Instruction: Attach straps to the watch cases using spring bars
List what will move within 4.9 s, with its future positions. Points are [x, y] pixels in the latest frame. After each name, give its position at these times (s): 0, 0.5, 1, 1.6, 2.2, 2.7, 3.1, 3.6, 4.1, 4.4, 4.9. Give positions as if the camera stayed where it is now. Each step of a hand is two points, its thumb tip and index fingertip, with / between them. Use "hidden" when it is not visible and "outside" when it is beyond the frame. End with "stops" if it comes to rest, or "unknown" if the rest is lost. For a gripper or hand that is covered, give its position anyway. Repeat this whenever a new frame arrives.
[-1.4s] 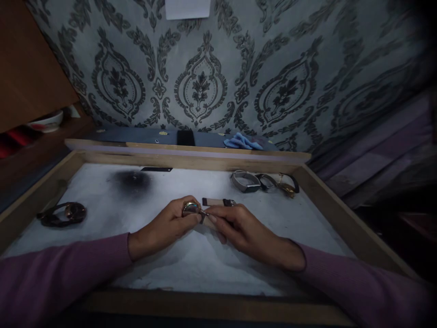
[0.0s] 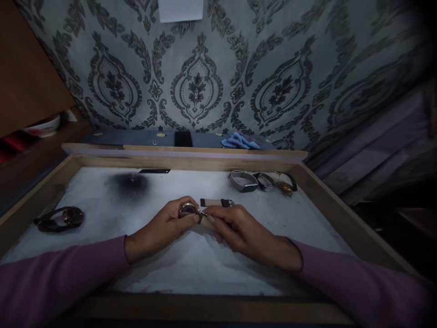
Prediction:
right hand: [211, 219]/[205, 234] [212, 220]/[205, 233] [213, 220]/[199, 226] [216, 219]/[207, 228] [213, 221]/[208, 232] [214, 219]/[208, 231] [212, 219]/[206, 231] [213, 219]/[206, 231] [210, 218]/[207, 231] [211, 219]/[205, 229] [211, 217]/[208, 232]

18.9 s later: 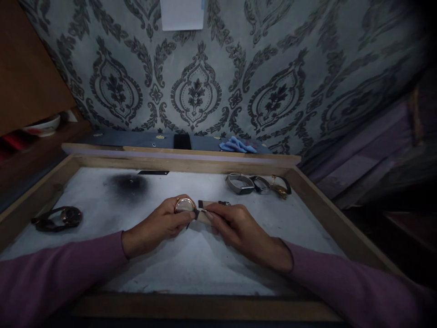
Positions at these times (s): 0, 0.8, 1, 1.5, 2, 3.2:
rose gold watch case: [184, 206] [185, 205] [185, 204] [185, 200] [182, 196] [174, 189]
long leather strap: [203, 219] [205, 215] [205, 215] [206, 210] [207, 206] [158, 237]
small metal spring bar tool: [203, 210] [205, 208] [206, 207] [206, 203] [209, 196] [213, 191]
left hand: [200, 213]/[190, 215] [196, 208]/[188, 214] [196, 208]/[188, 215] [196, 204]/[188, 209] [194, 204]/[190, 204] [182, 203]/[179, 198]
right hand: [210, 215]/[205, 228] [209, 210]/[205, 222] [208, 209]/[205, 220] [211, 206]/[205, 215] [212, 198]/[207, 204] [215, 193]/[210, 196]

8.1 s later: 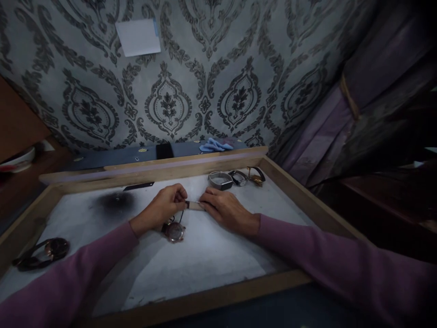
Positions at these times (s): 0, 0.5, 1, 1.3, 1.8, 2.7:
right hand: [202, 204]/[201, 207] [201, 204]/[200, 208] [202, 204]/[200, 208] [202, 203]/[200, 208] [202, 195]/[201, 199] [188, 213]/[196, 220]

